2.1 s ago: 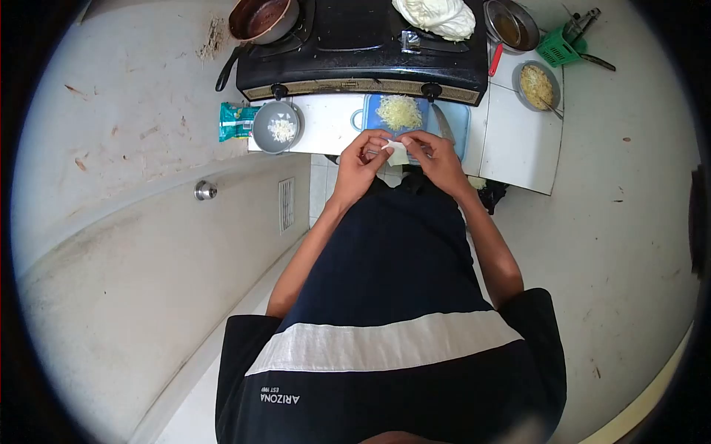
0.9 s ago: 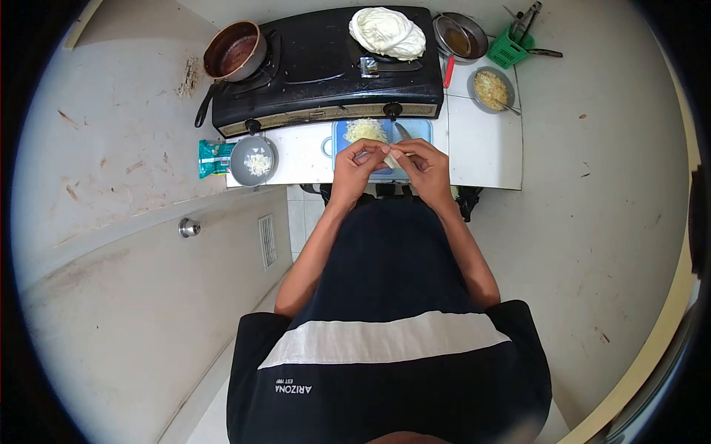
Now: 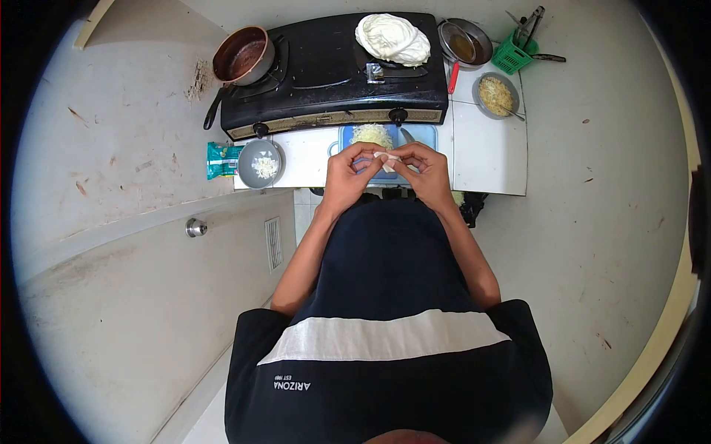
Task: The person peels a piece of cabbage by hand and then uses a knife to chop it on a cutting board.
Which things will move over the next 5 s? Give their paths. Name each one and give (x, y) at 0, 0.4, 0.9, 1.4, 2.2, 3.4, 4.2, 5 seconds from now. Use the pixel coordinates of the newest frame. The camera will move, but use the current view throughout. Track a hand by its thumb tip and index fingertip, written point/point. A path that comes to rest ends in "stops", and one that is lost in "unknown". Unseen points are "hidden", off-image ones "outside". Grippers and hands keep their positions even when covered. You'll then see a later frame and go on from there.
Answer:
pale cabbage leaf piece: (388, 161) (381, 158) (376, 160) (376, 158) (386, 149) (377, 152) (372, 158) (382, 149)
left hand: (383, 160)/(383, 150) (377, 159)/(375, 147) (370, 163)/(370, 155) (369, 158)/(369, 154) (379, 153)/(379, 147) (373, 156)/(374, 144) (372, 165)/(371, 153) (379, 157)/(376, 151)
right hand: (389, 162)/(390, 154) (386, 160)/(384, 153) (380, 163)/(379, 155) (378, 160)/(379, 152) (392, 152)/(391, 144) (382, 160)/(381, 147) (382, 161)/(380, 152) (389, 155)/(392, 137)

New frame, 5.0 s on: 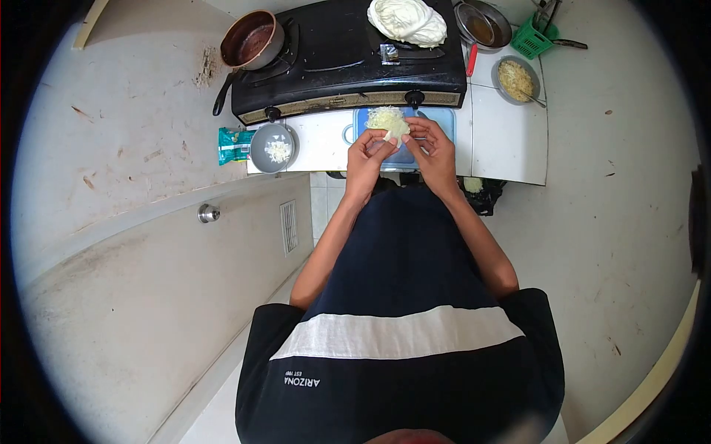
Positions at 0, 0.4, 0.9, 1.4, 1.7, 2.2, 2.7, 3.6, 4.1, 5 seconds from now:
pale cabbage leaf piece: (397, 132) (400, 130) (404, 130) (407, 127) (406, 128) (406, 133) (407, 139) (404, 137) (404, 137) (402, 147)
left hand: (394, 141)/(390, 134) (404, 143)/(397, 137) (405, 140)/(402, 133) (403, 138)/(404, 129) (399, 133)/(401, 127) (398, 133)/(398, 127) (400, 135)/(400, 129) (403, 139)/(403, 128) (409, 146)/(406, 131) (396, 144)/(397, 138)

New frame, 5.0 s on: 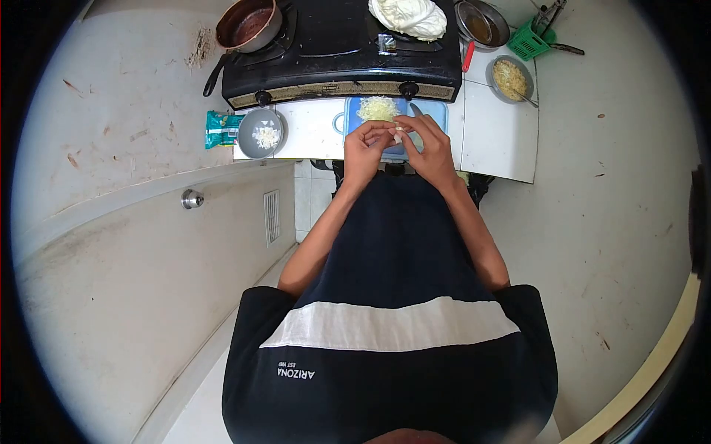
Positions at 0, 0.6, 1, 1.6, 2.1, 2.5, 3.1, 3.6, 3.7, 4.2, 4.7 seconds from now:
pale cabbage leaf piece: (398, 134) (397, 135) (394, 134) (389, 140) (383, 150) (361, 135) (369, 139) (372, 143) stops
kitchen knife with dark red handle: (417, 110) (417, 110) (417, 110) (417, 110) (417, 110) (427, 125) (428, 122) (428, 131) (418, 133) (386, 136) (382, 136)
left hand: (392, 132)/(392, 126) (391, 134)/(390, 127) (387, 134)/(388, 126) (386, 147)/(386, 137) (382, 159)/(383, 149) (360, 141)/(359, 135) (364, 143)/(367, 137) (368, 147)/(369, 142) stops
right hand: (403, 134)/(401, 120) (401, 136)/(405, 109) (401, 135)/(398, 129) (394, 146)/(392, 137) (393, 152)/(387, 133) (427, 141)/(433, 130) (429, 148)/(434, 135) (430, 155)/(434, 142) (422, 157)/(426, 146) (393, 160)/(402, 154) (386, 160)/(396, 158)

